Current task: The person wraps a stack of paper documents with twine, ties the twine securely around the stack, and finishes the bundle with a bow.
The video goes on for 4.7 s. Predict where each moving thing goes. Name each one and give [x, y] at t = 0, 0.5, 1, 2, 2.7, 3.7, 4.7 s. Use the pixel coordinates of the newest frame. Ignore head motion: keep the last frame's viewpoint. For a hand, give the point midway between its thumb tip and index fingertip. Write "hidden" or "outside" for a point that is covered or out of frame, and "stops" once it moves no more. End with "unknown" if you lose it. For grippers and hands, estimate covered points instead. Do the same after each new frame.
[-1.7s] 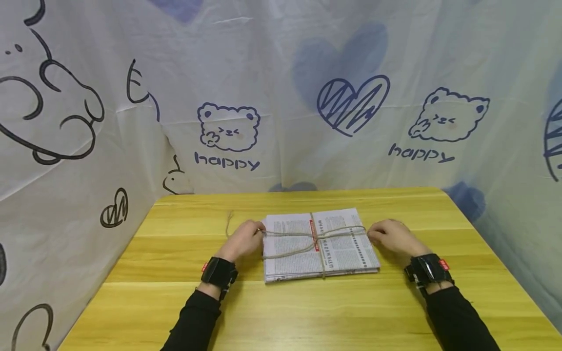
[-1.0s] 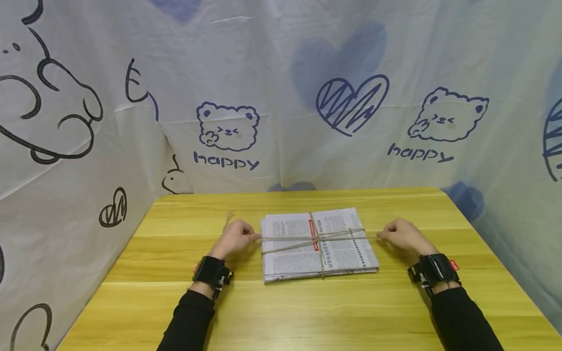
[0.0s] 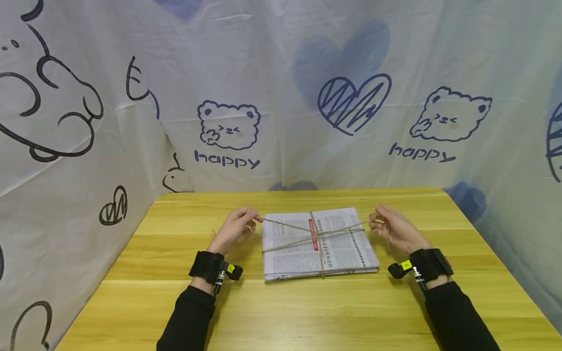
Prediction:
left hand: [258, 214] [262, 219] [261, 225] [266, 229] [270, 264] [280, 228] [268, 235]
right hand: [370, 208] [366, 209] [356, 219] [354, 242] [351, 222] [361, 231] [370, 218]

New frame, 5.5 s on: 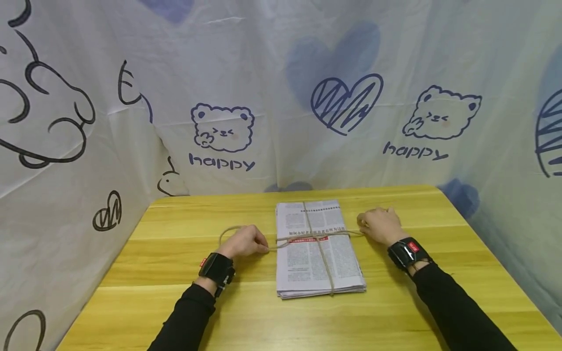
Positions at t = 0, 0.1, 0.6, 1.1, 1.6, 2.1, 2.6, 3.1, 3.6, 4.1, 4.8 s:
left hand: [268, 246] [268, 246] [264, 234] [262, 222] [255, 235] [263, 208] [286, 205] [300, 197] [296, 189] [299, 204] [304, 220]
right hand: [354, 222] [356, 223] [360, 225] [357, 199] [351, 205] [335, 200] [317, 202] [304, 203] [306, 199] [310, 197] [314, 194]

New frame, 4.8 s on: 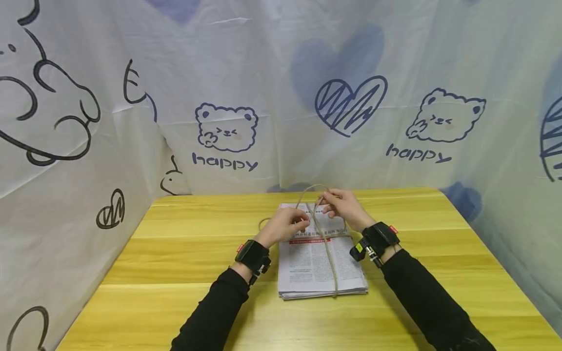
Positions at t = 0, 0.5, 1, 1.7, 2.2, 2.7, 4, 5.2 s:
left hand: [306, 220] [302, 225] [308, 198] [304, 207] [311, 212] [300, 220] [260, 241] [238, 241]
right hand: [317, 195] [318, 195] [313, 200] [319, 199] [311, 203] [326, 208] [353, 234] [363, 234]

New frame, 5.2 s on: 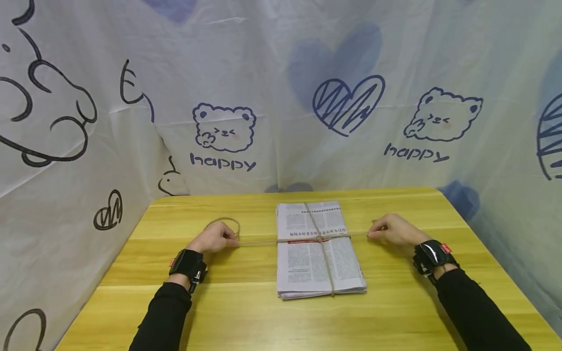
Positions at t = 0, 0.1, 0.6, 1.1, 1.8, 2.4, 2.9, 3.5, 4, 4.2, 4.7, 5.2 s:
left hand: [236, 242] [239, 240] [274, 246] [272, 231] [271, 233] [266, 210] [285, 194] [306, 189] [317, 190] stops
right hand: [362, 234] [361, 235] [340, 233] [338, 231] [344, 232] [353, 230] [354, 230] [350, 207] [342, 192] [326, 190] [305, 202] [321, 193]

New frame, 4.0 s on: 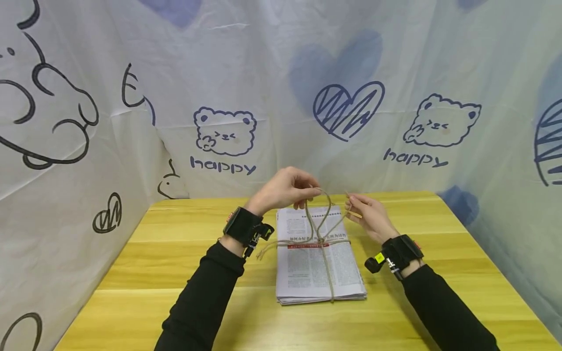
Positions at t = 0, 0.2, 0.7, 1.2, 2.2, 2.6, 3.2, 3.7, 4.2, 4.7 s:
left hand: [317, 194] [316, 195] [318, 196] [317, 196] [310, 191] [307, 199] [298, 245] [300, 239] [310, 232] [297, 225]
right hand: [342, 196] [326, 193] [305, 206] [321, 197] [318, 190] [323, 185] [326, 181] [325, 183] [324, 183] [321, 189]

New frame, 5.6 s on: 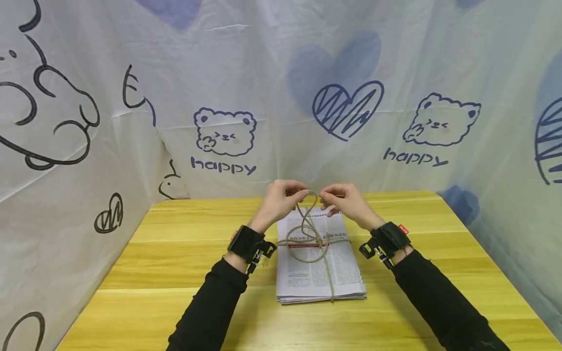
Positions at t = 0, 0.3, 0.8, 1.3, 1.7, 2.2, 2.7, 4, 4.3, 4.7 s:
left hand: [306, 191] [301, 188] [300, 188] [299, 189] [302, 190] [293, 196] [296, 199] stops
right hand: [316, 197] [321, 228] [317, 252] [341, 239] [324, 248] [317, 239] [312, 232] [325, 234] [318, 236] [314, 231]

